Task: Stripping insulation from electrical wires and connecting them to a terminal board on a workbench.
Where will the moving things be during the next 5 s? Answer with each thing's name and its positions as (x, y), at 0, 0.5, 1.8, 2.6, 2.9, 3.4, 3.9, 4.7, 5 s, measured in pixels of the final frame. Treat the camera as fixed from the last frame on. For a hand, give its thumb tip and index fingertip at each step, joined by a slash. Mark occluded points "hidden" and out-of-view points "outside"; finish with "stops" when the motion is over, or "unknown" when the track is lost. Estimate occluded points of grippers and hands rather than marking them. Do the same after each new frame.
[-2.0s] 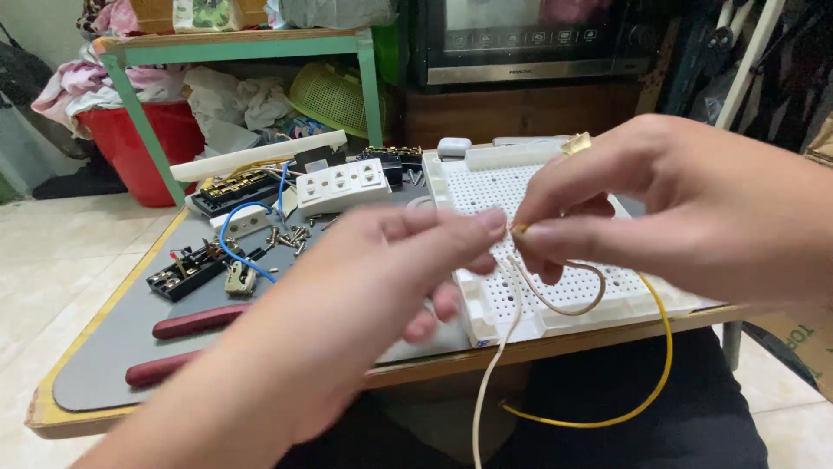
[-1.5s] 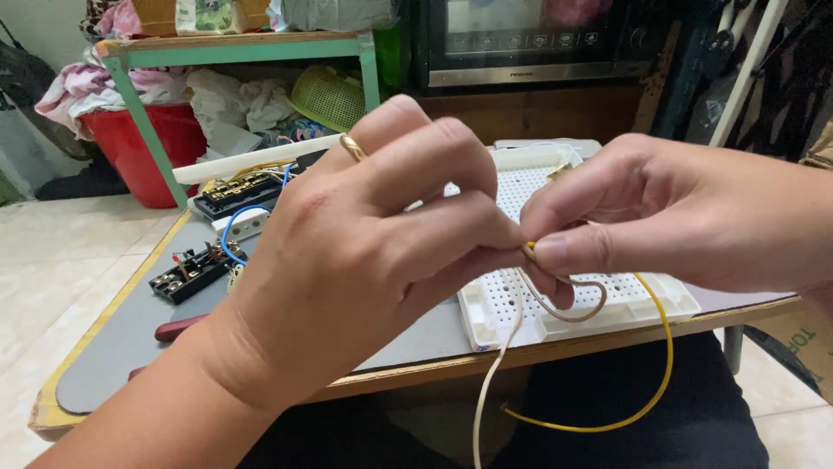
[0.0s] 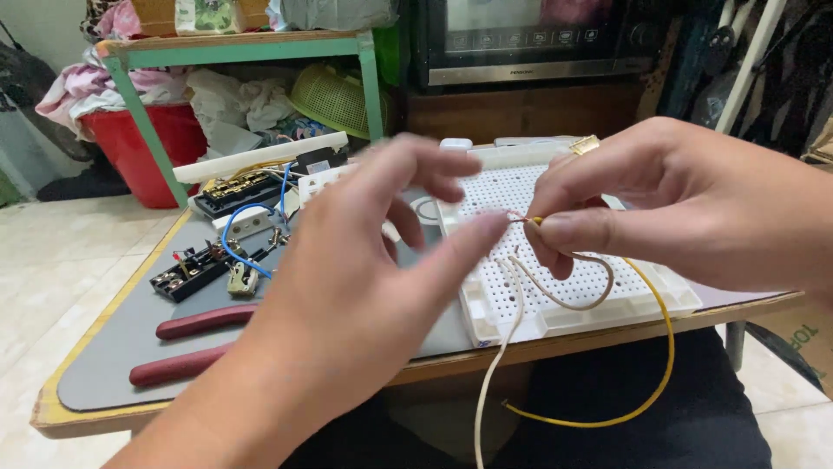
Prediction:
short yellow wire: (535, 221) (534, 229) (525, 238) (523, 233) (537, 215) (520, 237) (531, 216) (516, 209) (511, 227)
left hand: (498, 213)/(495, 198) (523, 217)/(501, 227) (508, 225)/(519, 270) (509, 233)/(516, 254) (516, 239)/(502, 195) (514, 228)/(492, 262) (518, 225)/(502, 209) (504, 219)/(486, 190) (493, 215)/(472, 233)
right hand: (536, 233)/(554, 281) (531, 245)/(549, 292) (529, 251)/(541, 286) (526, 243)/(530, 272) (535, 225)/(558, 279) (518, 244)/(509, 260) (531, 226)/(551, 274) (511, 225)/(527, 258) (510, 238)/(527, 262)

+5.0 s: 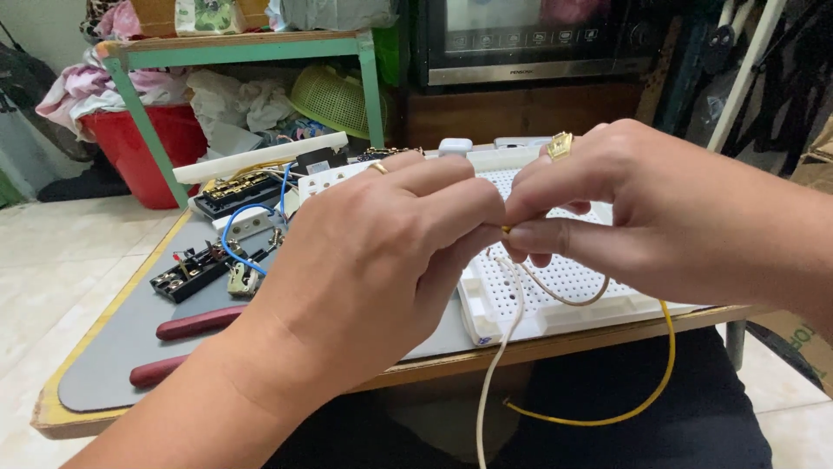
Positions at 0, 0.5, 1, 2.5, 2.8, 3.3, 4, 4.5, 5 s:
white perforated terminal board: (562, 268) (562, 268) (562, 268) (561, 233) (565, 235) (567, 254) stops
short yellow wire: (508, 231) (504, 197) (574, 151) (554, 119) (551, 117) (600, 164) (570, 226) (611, 329) (613, 365)
short beige wire: (600, 293) (603, 277) (564, 219) (532, 165) (537, 168) (572, 250) (570, 291) (554, 340) (561, 334)
long yellow wire: (660, 390) (660, 390) (660, 390) (727, 153) (683, 184) (703, 223) (643, 217) (588, 153) (572, 159)
long cream wire: (488, 378) (488, 378) (488, 378) (362, 186) (306, 94) (428, 260) (452, 325) (492, 198) (542, 233)
left hand: (489, 219)/(468, 237) (458, 178)/(479, 221) (422, 159)/(438, 185) (333, 116)/(372, 132) (324, 70)/(411, 147) (296, 91)/(382, 135) (443, 103)/(504, 221) (564, 222)/(546, 364) (567, 295)/(541, 390)
right hand: (506, 242)/(524, 265) (504, 213)/(512, 240) (613, 104)/(580, 94) (735, 62)/(683, 56) (630, 80)/(582, 114) (619, 156)/(557, 200) (577, 183)/(554, 202) (578, 186)/(533, 189) (539, 175)/(516, 217)

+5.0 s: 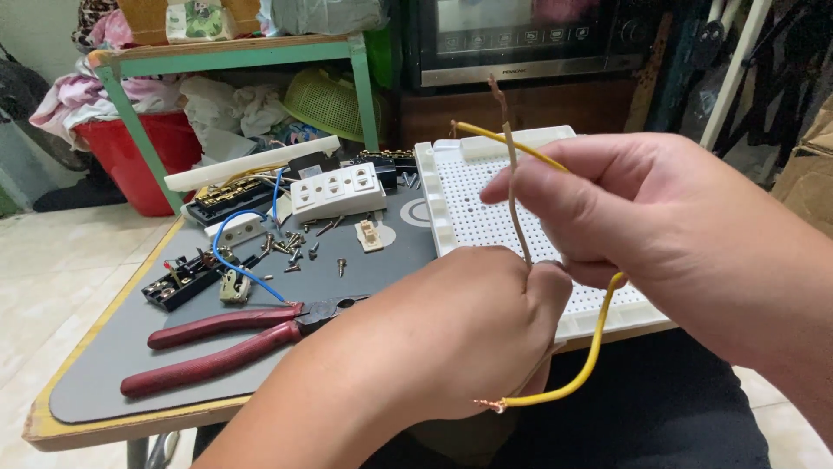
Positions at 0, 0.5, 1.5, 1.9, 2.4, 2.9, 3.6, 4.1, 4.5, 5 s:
short yellow wire: (592, 358) (575, 302) (584, 313) (622, 278) (601, 266) (588, 261) (564, 259) (563, 277) (564, 273) (566, 284)
short beige wire: (542, 329) (549, 323) (550, 324) (578, 302) (569, 300) (565, 301) (554, 294) (554, 308) (553, 302) (558, 307)
long yellow wire: (534, 152) (579, 163) (538, 148) (537, 182) (532, 191) (514, 176) (506, 153) (497, 158) (507, 151) (489, 168)
long cream wire: (518, 228) (515, 248) (487, 246) (457, 291) (426, 306) (459, 309) (508, 341) (514, 341) (519, 330) (535, 340)
left hand: (543, 289)/(520, 384) (524, 147)/(518, 170) (508, 102)/(507, 128) (525, 172)/(491, 199) (515, 192)/(496, 153) (499, 165)/(481, 176) (440, 200)/(467, 135) (481, 176)/(494, 184) (465, 171)/(477, 190) (492, 178)/(496, 218)
right hand: (515, 171)/(496, 213) (519, 190)/(521, 210) (559, 151)/(520, 213) (538, 177)/(532, 228) (541, 176)/(544, 242) (525, 170)/(503, 198) (517, 152)/(498, 188) (506, 161)/(499, 191) (509, 162)/(504, 188) (508, 174)/(483, 183)

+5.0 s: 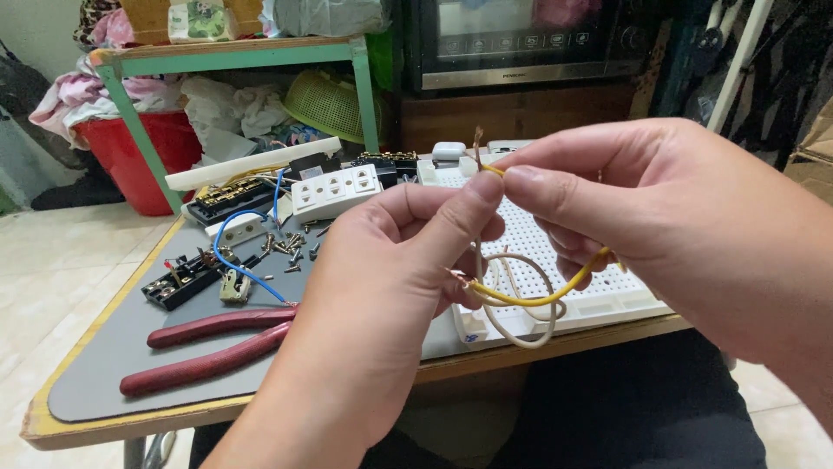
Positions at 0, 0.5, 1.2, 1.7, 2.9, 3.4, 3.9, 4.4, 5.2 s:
short yellow wire: (569, 287) (578, 263) (596, 291) (580, 302) (593, 292) (549, 320) (582, 305) (590, 289) (571, 306)
short beige wire: (561, 309) (559, 298) (557, 312) (545, 302) (560, 312) (536, 307) (556, 303) (564, 311) (564, 296)
long yellow wire: (495, 171) (643, 285) (651, 294) (563, 203) (574, 198) (518, 229) (553, 211) (569, 194) (544, 209)
long cream wire: (539, 341) (539, 382) (574, 384) (575, 376) (589, 379) (578, 369) (589, 380) (593, 363) (594, 354)
left hand: (496, 180)/(500, 220) (519, 198)/(484, 249) (506, 195)/(495, 203) (487, 218)/(490, 258) (489, 220)/(479, 184) (482, 248)/(471, 266) (509, 246)/(471, 239) (484, 213)/(481, 187) (469, 224)/(470, 253)
right hand: (512, 177)/(486, 186) (502, 199)/(490, 221) (506, 216)/(505, 249) (495, 231)/(490, 256) (510, 232)/(493, 248) (486, 253)/(487, 271) (502, 245)/(481, 267) (515, 224)/(496, 231) (497, 241)/(496, 255)

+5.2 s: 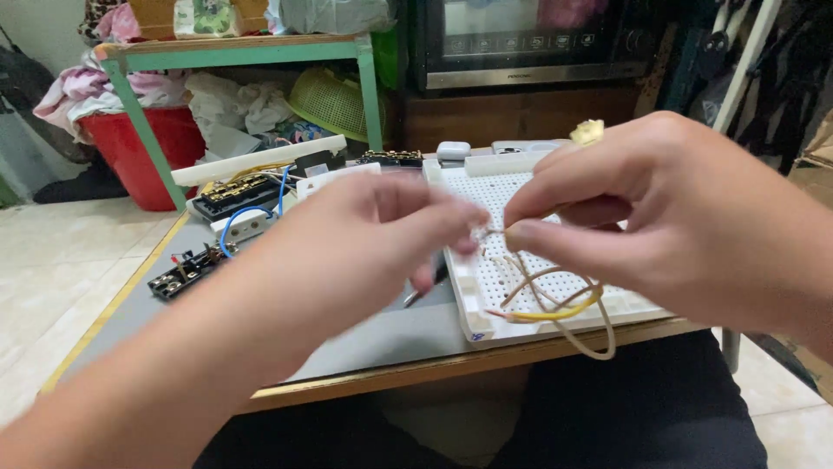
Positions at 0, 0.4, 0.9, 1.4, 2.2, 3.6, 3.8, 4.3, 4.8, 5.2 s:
short yellow wire: (579, 307) (603, 314) (580, 313) (599, 300) (617, 235) (616, 219) (600, 247) (560, 284) (526, 303) (541, 290)
short beige wire: (573, 297) (579, 308) (569, 302) (575, 300) (580, 287) (581, 281) (575, 302) (563, 311) (548, 318) (552, 314)
long yellow wire: (553, 210) (566, 208) (554, 202) (568, 194) (671, 272) (710, 197) (703, 235) (564, 180) (534, 193) (536, 191)
long cream wire: (603, 356) (600, 373) (590, 353) (593, 354) (573, 287) (618, 228) (606, 270) (569, 292) (555, 290) (566, 304)
left hand: (478, 223)/(478, 252) (520, 231)/(477, 230) (462, 209)/(470, 237) (512, 203)/(476, 213) (531, 130)/(499, 143) (574, 70)/(539, 68) (561, 108)/(503, 124) (509, 201)/(495, 179) (453, 212)/(455, 239) (469, 201)/(447, 217)
right hand: (506, 241)/(504, 255) (516, 240)/(489, 251) (504, 229)/(505, 246) (519, 226)/(499, 232) (533, 164)/(508, 160) (579, 67)/(546, 72) (547, 141)/(528, 149) (507, 205)/(478, 210) (483, 218)/(480, 235) (479, 213)/(464, 234)

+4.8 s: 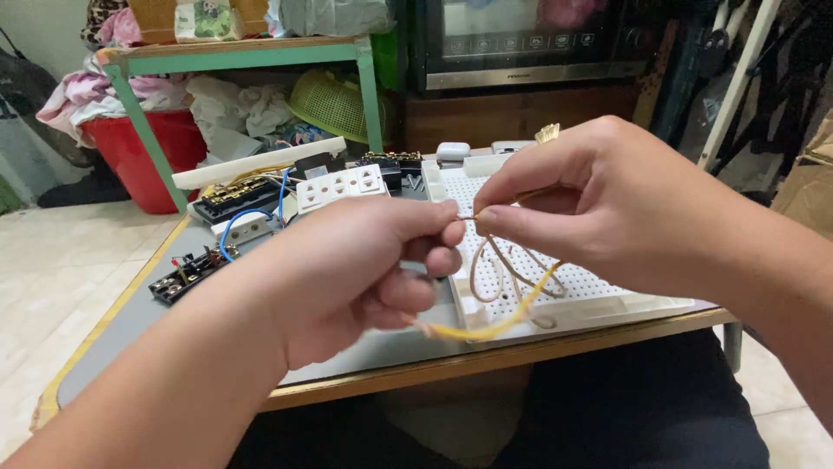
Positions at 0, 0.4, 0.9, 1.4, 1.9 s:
short yellow wire: (525, 306) (539, 294) (516, 293) (513, 268) (515, 257)
short beige wire: (547, 322) (551, 317) (543, 320) (551, 310) (557, 304)
long yellow wire: (531, 195) (533, 193) (522, 196) (519, 180) (540, 171)
long cream wire: (553, 293) (563, 308) (556, 303) (564, 294) (580, 278)
left hand: (450, 215)/(452, 242) (464, 204)/(442, 221) (453, 215)/(446, 214) (452, 180)/(426, 212) (440, 158)/(424, 222)
right hand: (480, 220)/(477, 238) (476, 216)/(461, 237) (468, 218)/(462, 247) (464, 205)/(450, 228) (472, 180)/(469, 218)

